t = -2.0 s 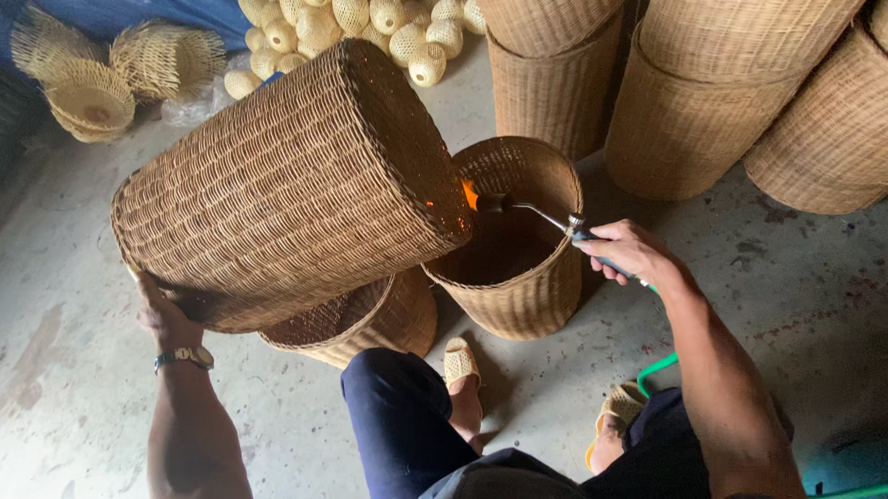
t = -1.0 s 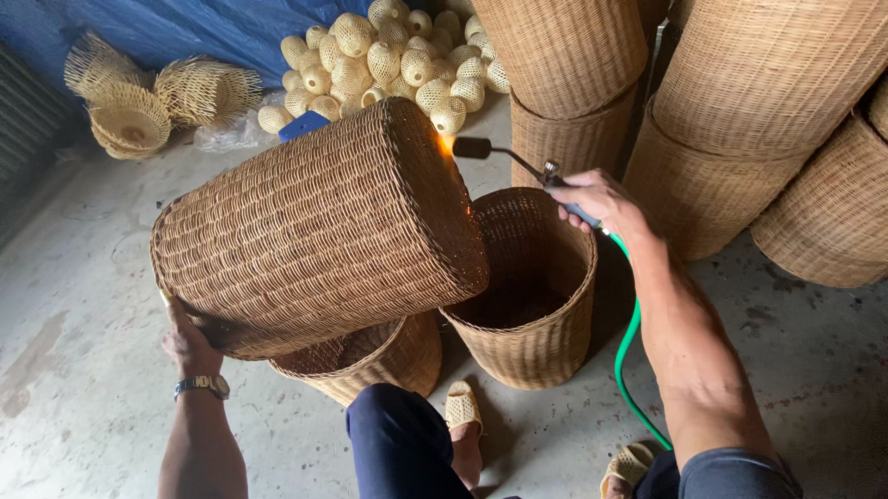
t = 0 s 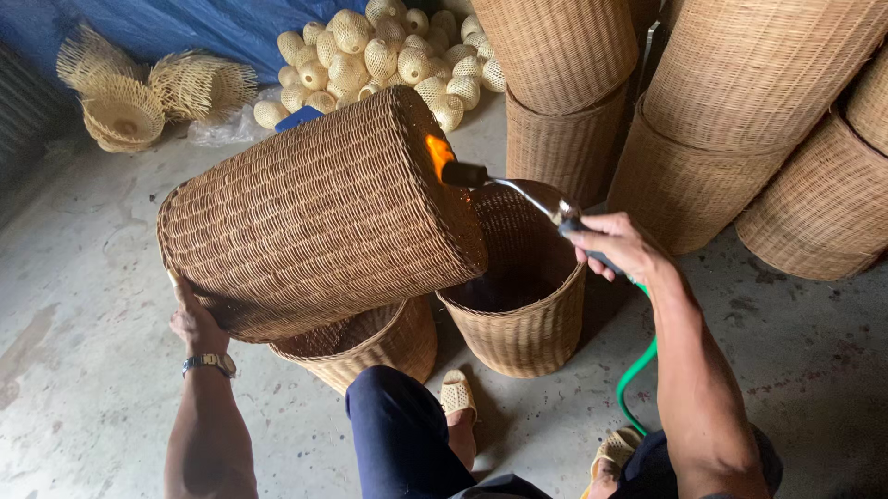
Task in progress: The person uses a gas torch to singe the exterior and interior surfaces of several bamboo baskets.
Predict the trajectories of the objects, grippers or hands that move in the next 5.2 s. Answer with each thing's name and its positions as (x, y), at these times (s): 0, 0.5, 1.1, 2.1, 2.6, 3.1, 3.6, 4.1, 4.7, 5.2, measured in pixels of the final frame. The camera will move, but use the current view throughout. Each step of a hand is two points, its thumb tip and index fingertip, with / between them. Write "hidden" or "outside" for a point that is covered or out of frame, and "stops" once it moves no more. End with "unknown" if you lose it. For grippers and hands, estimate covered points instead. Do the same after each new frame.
gas torch with green hose: (552, 215) (569, 240) (557, 198) (626, 299) (551, 190) (658, 198) (691, 160) hidden hidden hidden
large woven bamboo basket: (322, 219) (324, 224) (332, 224) (322, 217) (328, 225) (334, 200) (152, 302) outside outside (175, 471)
left hand: (173, 279)/(197, 288) (178, 288)/(204, 298) (181, 281)/(209, 296) (172, 282)/(207, 301) (177, 294)/(211, 305) (183, 224)/(191, 236) (137, 300)/(140, 309) (138, 423)/(138, 433) outside (220, 488)/(223, 489)
right hand: (571, 236)/(565, 238) (582, 253)/(587, 265) (571, 212)/(574, 224) (661, 326)/(653, 328) (561, 206)/(563, 217) (683, 237)/(677, 233) (763, 315)/(758, 311) (683, 325)/(680, 322) (633, 322)/(633, 321) (641, 331)/(642, 331)

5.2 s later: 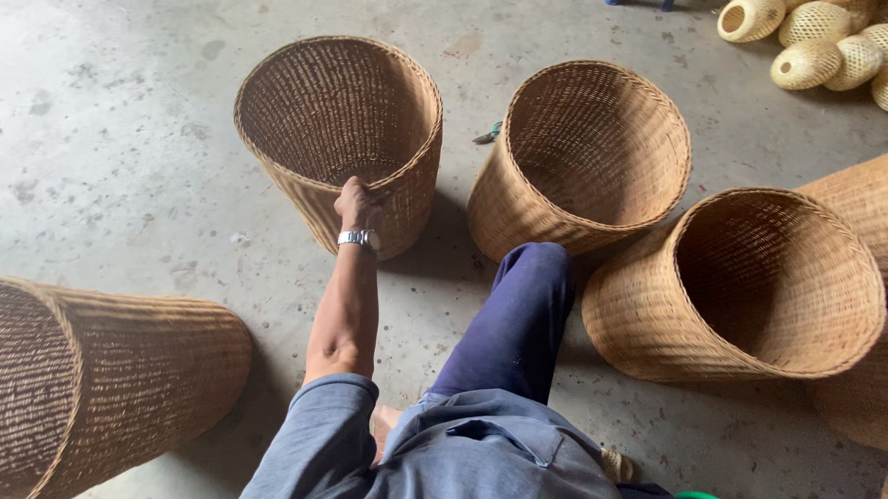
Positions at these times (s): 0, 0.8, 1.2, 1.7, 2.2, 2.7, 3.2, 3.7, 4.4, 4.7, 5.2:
gas torch with green hose: hidden outside outside (864, 449) outside outside outside outside outside outside outside
large woven bamboo basket: (344, 143) (437, 106) (437, 106) (437, 106) (437, 106) (437, 106) (437, 106) (437, 106) (437, 106) (437, 106) (389, 106)
woven bamboo basket: (742, 287) (742, 287) (742, 287) (742, 287) (742, 287) (742, 287) (740, 259) outside outside stops
left hand: (361, 182)/(362, 185) (531, 219)/(523, 192) (628, 264)/(644, 241) (645, 287)/(652, 269) (622, 270)/(633, 246) (662, 255)/(653, 237) (668, 267)/(664, 254) (789, 392)/(780, 367) (647, 242)/(675, 207) (514, 127)/(470, 95) (493, 120)/(449, 98)
right hand: (827, 406)/(826, 405) (876, 466)/(876, 461) outside (860, 496)/outside outside outside outside outside outside outside outside

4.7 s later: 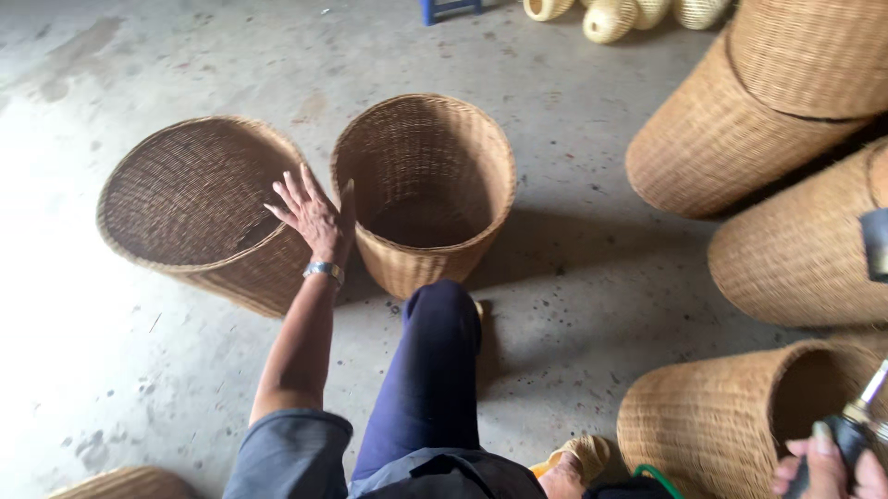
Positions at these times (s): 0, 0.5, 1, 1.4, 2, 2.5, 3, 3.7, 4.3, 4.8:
gas torch with green hose: (871, 388) (861, 377) (812, 358) (852, 369) outside outside outside (833, 417) outside outside
large woven bamboo basket: (215, 215) (220, 202) (312, 190) (457, 142) (498, 144) stops
woven bamboo basket: (422, 191) (426, 189) (502, 182) (645, 179) (674, 204) stops
left hand: (352, 183)/(300, 166) (346, 176)/(299, 167) (429, 147)/(391, 130) (571, 137)/(539, 115) (573, 362)/(577, 338) (508, 383)/(516, 360) (507, 371)/(515, 353) (513, 370)/(520, 349) stops
right hand: (809, 423)/(794, 434) (812, 442)/(800, 445) (769, 414)/(764, 414) (788, 423)/(793, 411) (825, 434)/(840, 417) outside outside (829, 464)/(854, 479) outside outside

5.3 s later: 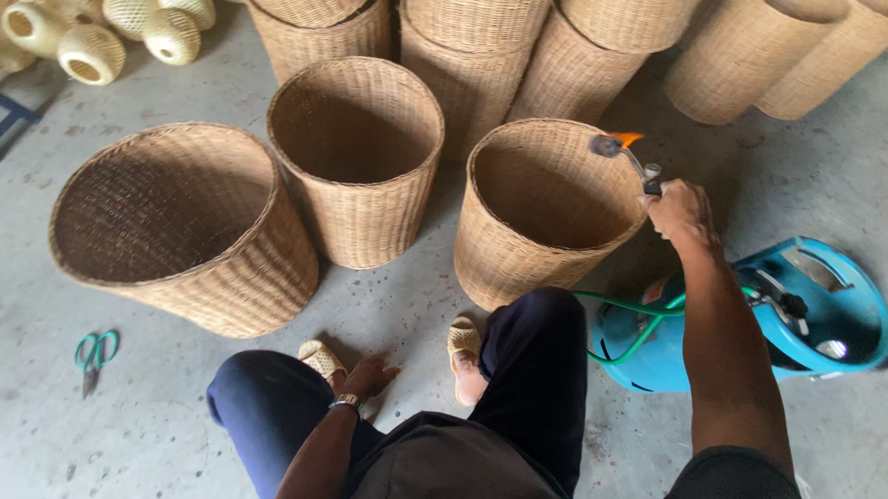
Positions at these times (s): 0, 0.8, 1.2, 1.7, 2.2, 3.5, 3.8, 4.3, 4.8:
gas torch with green hose: (640, 168) (549, 220) (570, 275) (613, 311) (587, 316) (686, 290) (682, 256) (634, 178) (544, 158)
woven bamboo basket: (548, 211) (548, 211) (548, 211) (548, 211) (548, 211) (548, 211) (548, 211) (548, 211) (538, 188)
left hand: (399, 368)/(387, 353) (397, 369)/(386, 351) (397, 369)/(388, 350) (394, 364)/(386, 346) (392, 370)/(384, 352) (388, 367)/(378, 349) (386, 308)/(377, 296) (445, 223)/(439, 201) (497, 263)/(486, 215)
right hand: (643, 196)/(656, 208) (570, 251)/(577, 241) (597, 311)/(603, 289) (635, 346)/(650, 327) (614, 365)/(621, 344) (691, 329)/(706, 342) (689, 288)/(705, 305) (631, 207)/(641, 222) (546, 187)/(550, 194)

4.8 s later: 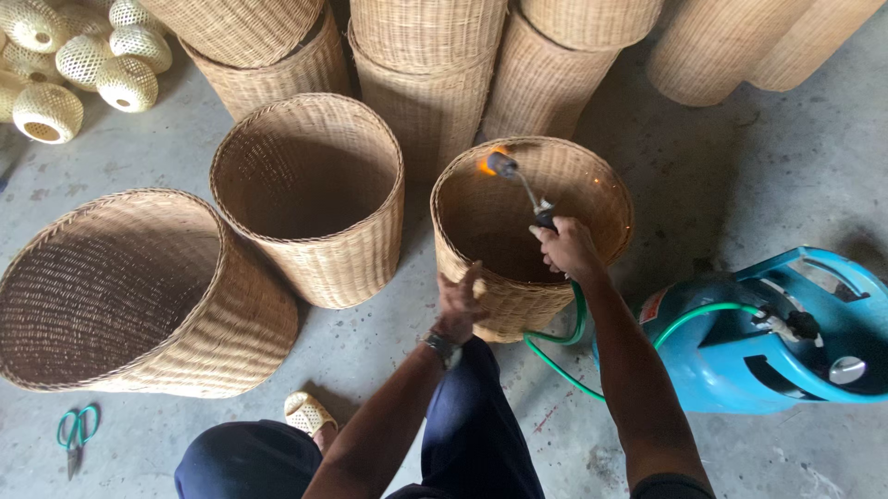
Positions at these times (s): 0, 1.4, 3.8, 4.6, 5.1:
gas torch with green hose: (531, 198) (552, 210) (778, 272) (535, 246) (285, 230)
woven bamboo basket: (527, 236) (541, 235) (526, 157) outside outside
left hand: (491, 311)/(474, 263) (469, 258)/(440, 247) (449, 227)/(405, 176) unknown
right hand: (537, 231)/(542, 236) (556, 243)/(558, 254) (776, 244)/(758, 245) (516, 219)/(514, 225) (344, 293)/(347, 279)

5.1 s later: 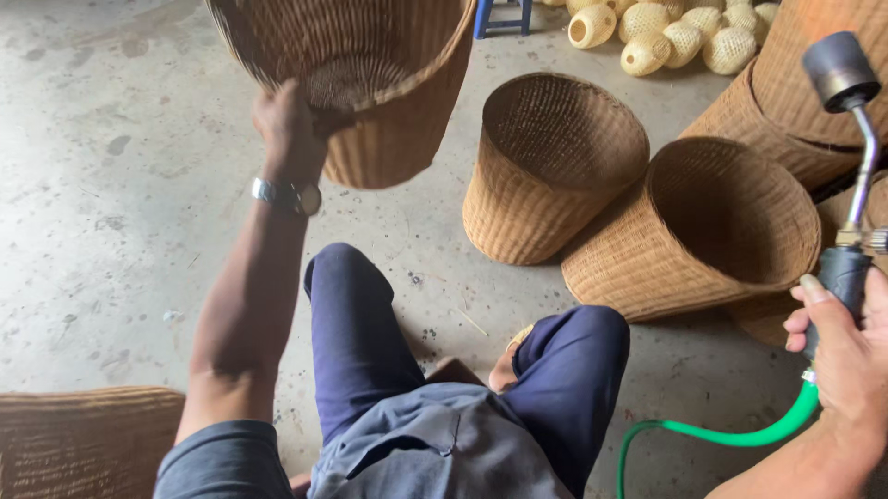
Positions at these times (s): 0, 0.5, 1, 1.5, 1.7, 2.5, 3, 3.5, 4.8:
gas torch with green hose: (856, 208) (585, 118) (410, 168) (390, 162) (394, 150) (399, 142) (419, 139) (404, 158) (423, 172)
woven bamboo basket: (358, 76) (399, 172) (414, 158) (411, 155) (410, 158) (409, 161) (412, 166) (427, 187) (428, 192)
left hand: (300, 85)/(300, 63) (394, 219)/(365, 222) (358, 201)/(337, 209) (366, 201)/(346, 208) (368, 203)/(346, 210) (374, 206)/(344, 201) (368, 193)/(325, 199) (371, 225)/(343, 215) (399, 252)/(378, 259)
right hand: (816, 286)/(822, 282) (596, 179)/(596, 168) (436, 185)/(441, 192) (412, 182)/(416, 188) (411, 178)/(418, 185) (417, 165)/(420, 168) (426, 172)/(431, 178) (425, 180)/(426, 182) (445, 199)/(448, 196)

